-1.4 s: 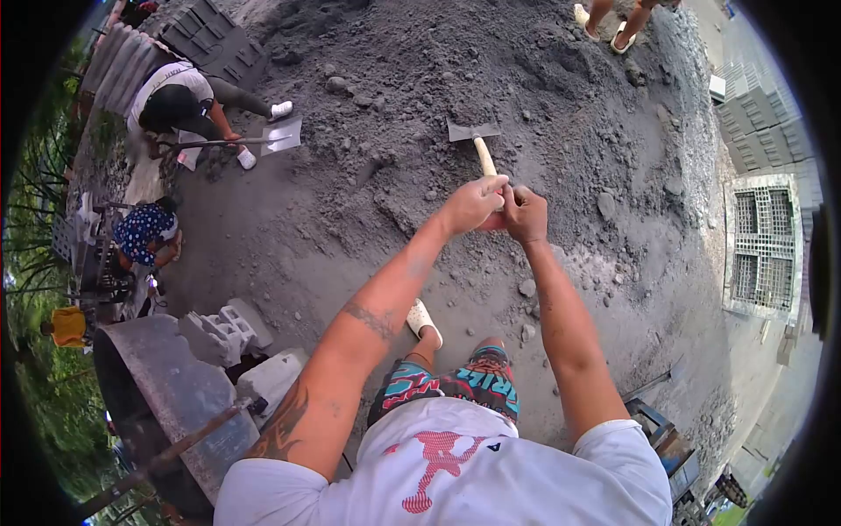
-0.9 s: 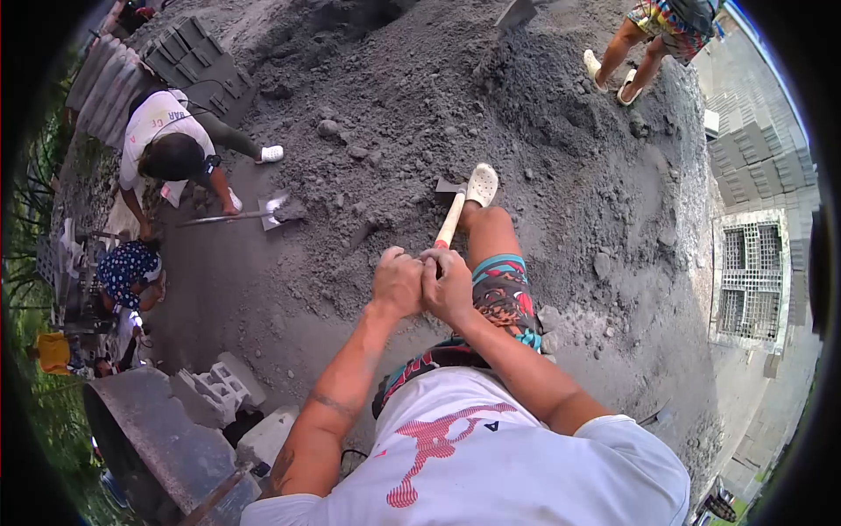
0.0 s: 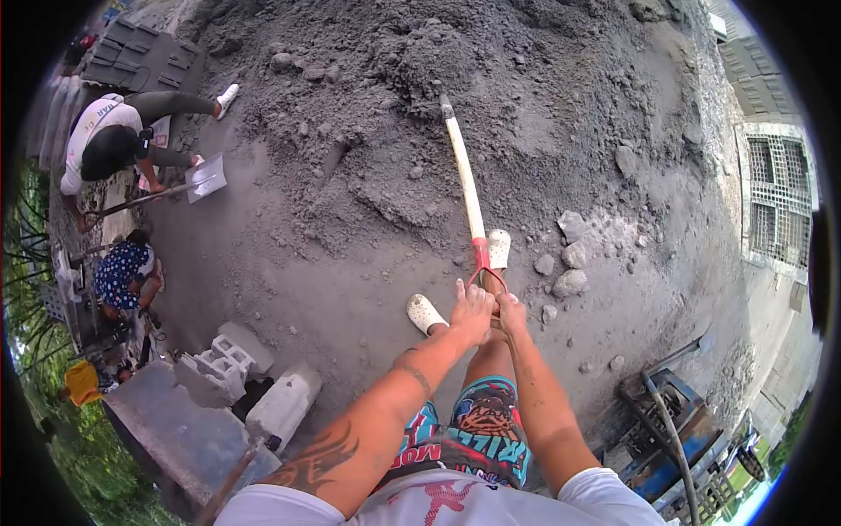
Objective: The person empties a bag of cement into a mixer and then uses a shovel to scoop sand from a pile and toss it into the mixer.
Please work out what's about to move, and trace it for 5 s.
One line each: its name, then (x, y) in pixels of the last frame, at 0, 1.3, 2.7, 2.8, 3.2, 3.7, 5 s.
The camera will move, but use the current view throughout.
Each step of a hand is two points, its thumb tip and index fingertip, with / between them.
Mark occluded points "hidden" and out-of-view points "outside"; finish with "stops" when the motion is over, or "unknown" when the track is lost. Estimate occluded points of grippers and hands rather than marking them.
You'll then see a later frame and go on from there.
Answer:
shovel with wooden shaft and red D-grip: (468, 184) (373, 329) (529, 405) (499, 343) (284, 247) (277, 119) (515, 237)
left hand: (486, 325)/(486, 299) (397, 309)/(400, 316) (509, 310)/(513, 312) (490, 299)/(504, 299) (315, 322)/(303, 294) (288, 172)/(285, 173) (506, 216)/(506, 225)
right hand: (499, 294)/(495, 301) (618, 350)/(613, 363) outside (585, 459)/(575, 454) (294, 280)/(304, 271) (270, 149)/(268, 143) (630, 333)/(622, 338)

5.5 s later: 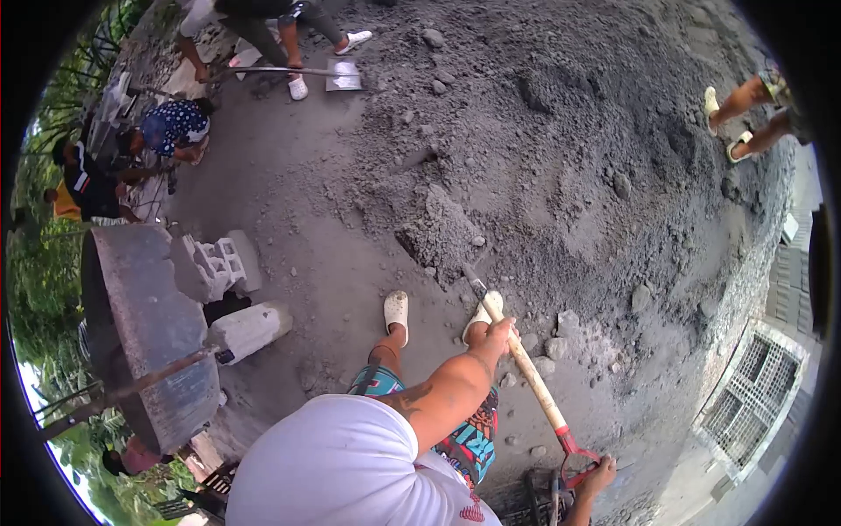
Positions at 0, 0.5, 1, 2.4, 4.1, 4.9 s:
shovel with wooden shaft and red D-grip: (509, 335) (155, 320) (174, 387) (584, 283) (566, 349) (164, 328)
left hand: (516, 316)/(512, 322) (139, 302)/(147, 305) (161, 349)/(170, 351) (528, 303)/(521, 292) (573, 332)/(568, 337) (152, 298)/(159, 304)
right hand: (611, 455)/(600, 462) (330, 336)/(337, 334) (306, 458)/(305, 445) (548, 290)/(546, 279) (579, 476)/(571, 477) (324, 328)/(331, 334)

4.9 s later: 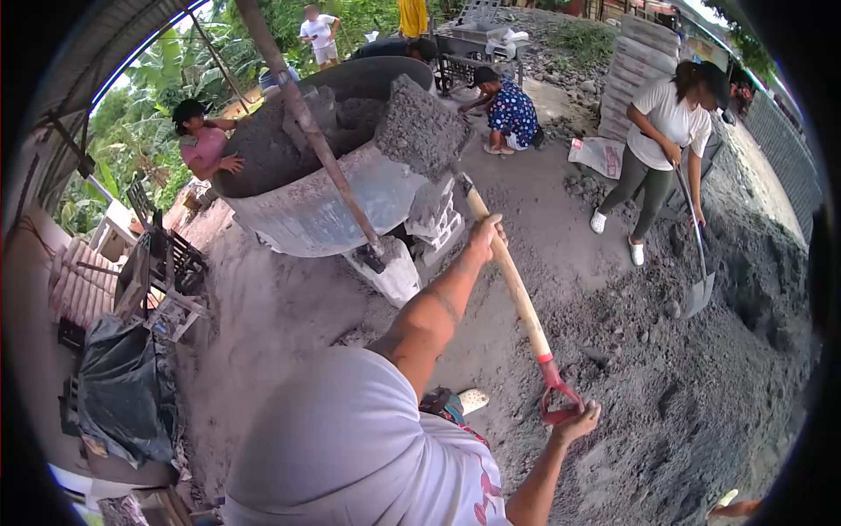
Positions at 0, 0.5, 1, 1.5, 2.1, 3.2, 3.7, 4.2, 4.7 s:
shovel with wooden shaft and red D-grip: (497, 243) (425, 280) outside (586, 494) (640, 452) (573, 500) (565, 494) (491, 219) (465, 356)
left hand: (501, 214)/(497, 222) (435, 235)/(442, 241) (504, 521)/(501, 519) (561, 502)/(563, 501) (625, 477)/(624, 472) (576, 497)/(573, 496) (582, 491)/(576, 489) (496, 193)/(495, 203) (484, 315)/(479, 324)
right hand: (597, 399)/(586, 403) (498, 442)/(493, 437) outside (574, 500)/(562, 505) (642, 477)/(648, 474) outside outside (586, 356)/(571, 362) (511, 509)/(494, 507)

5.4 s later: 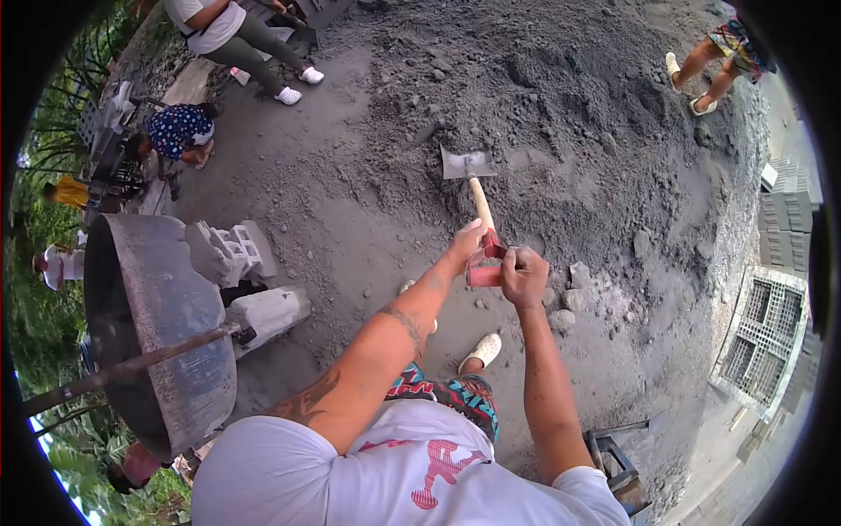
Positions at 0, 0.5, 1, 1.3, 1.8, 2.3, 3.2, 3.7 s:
shovel with wooden shaft and red D-grip: (482, 210) (385, 130) (432, 163) (439, 140) (510, 158) (514, 194) (524, 235) (178, 230)
left hand: (484, 223)/(491, 227) (362, 181)/(356, 177) (437, 220)/(434, 219) (432, 192)/(428, 191) (531, 232)/(532, 223) (513, 187)/(504, 194) (533, 229)/(530, 234) (170, 217)/(176, 222)
right hand: (510, 248)/(516, 266) (351, 163)/(347, 147) (438, 204)/(436, 201) (434, 172)/(433, 172) (552, 211)/(567, 209) (571, 271)/(563, 272) (673, 284)/(669, 296) (346, 151)/(349, 167)

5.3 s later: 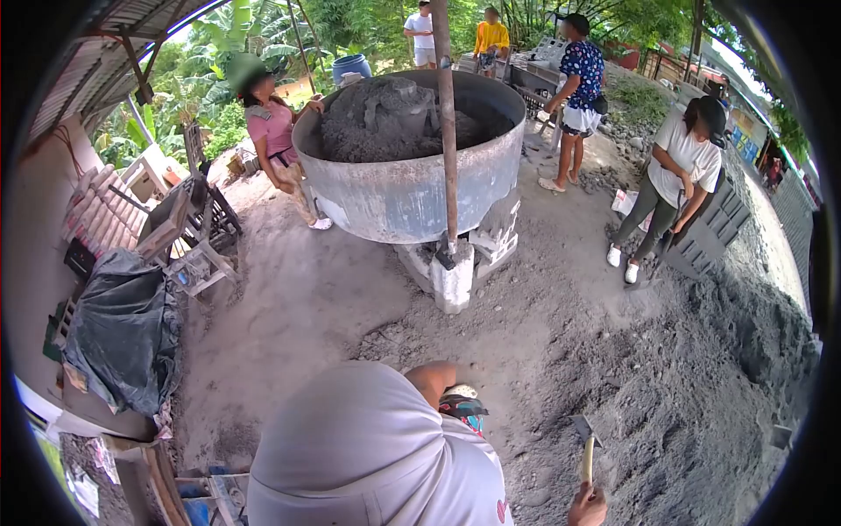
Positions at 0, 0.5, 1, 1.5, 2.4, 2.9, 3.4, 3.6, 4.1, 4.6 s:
shovel with wooden shaft and red D-grip: (587, 463) (599, 415) (593, 380) (590, 373) (606, 395) (596, 488) outside outside (558, 514) (588, 501)
left hand: (458, 382)/(456, 379) (490, 347)/(480, 350) (465, 313)/(459, 313) (485, 319)/(478, 321) (458, 332)/(459, 332) (535, 354)/(532, 355) outside/(534, 525) outside outside (553, 507)/(552, 503)
right hand: (590, 483)/(592, 494) (617, 424)/(628, 435) (612, 385)/(627, 401) (605, 380)/(622, 397) (590, 415)/(589, 421) outside outside outside (550, 511)/(546, 500) (571, 505)/(569, 499)

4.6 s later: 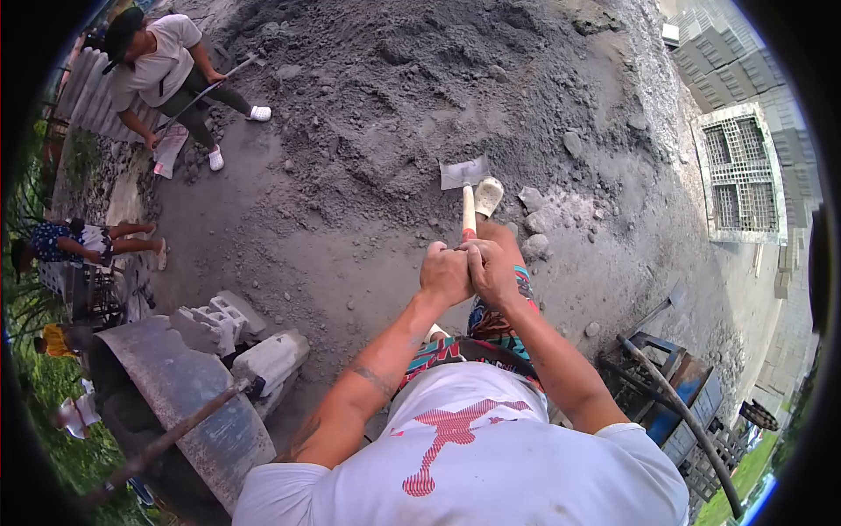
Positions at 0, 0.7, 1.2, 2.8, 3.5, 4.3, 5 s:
shovel with wooden shaft and red D-grip: (469, 216) (501, 188) (519, 149) (525, 209) (143, 391) (507, 303) (547, 179)
left hand: (479, 267)/(474, 268) (527, 239)/(528, 237) (562, 187)/(559, 185) (530, 192)/(531, 197) (124, 380)/(132, 378) (473, 263)/(470, 268) (540, 237)/(540, 221)
right hand: (475, 248)/(468, 245) (540, 220)/(533, 221) (571, 165)/(572, 163) (670, 249)/(659, 255) (208, 344)/(221, 329) (635, 374)/(629, 366) (543, 200)/(544, 210)

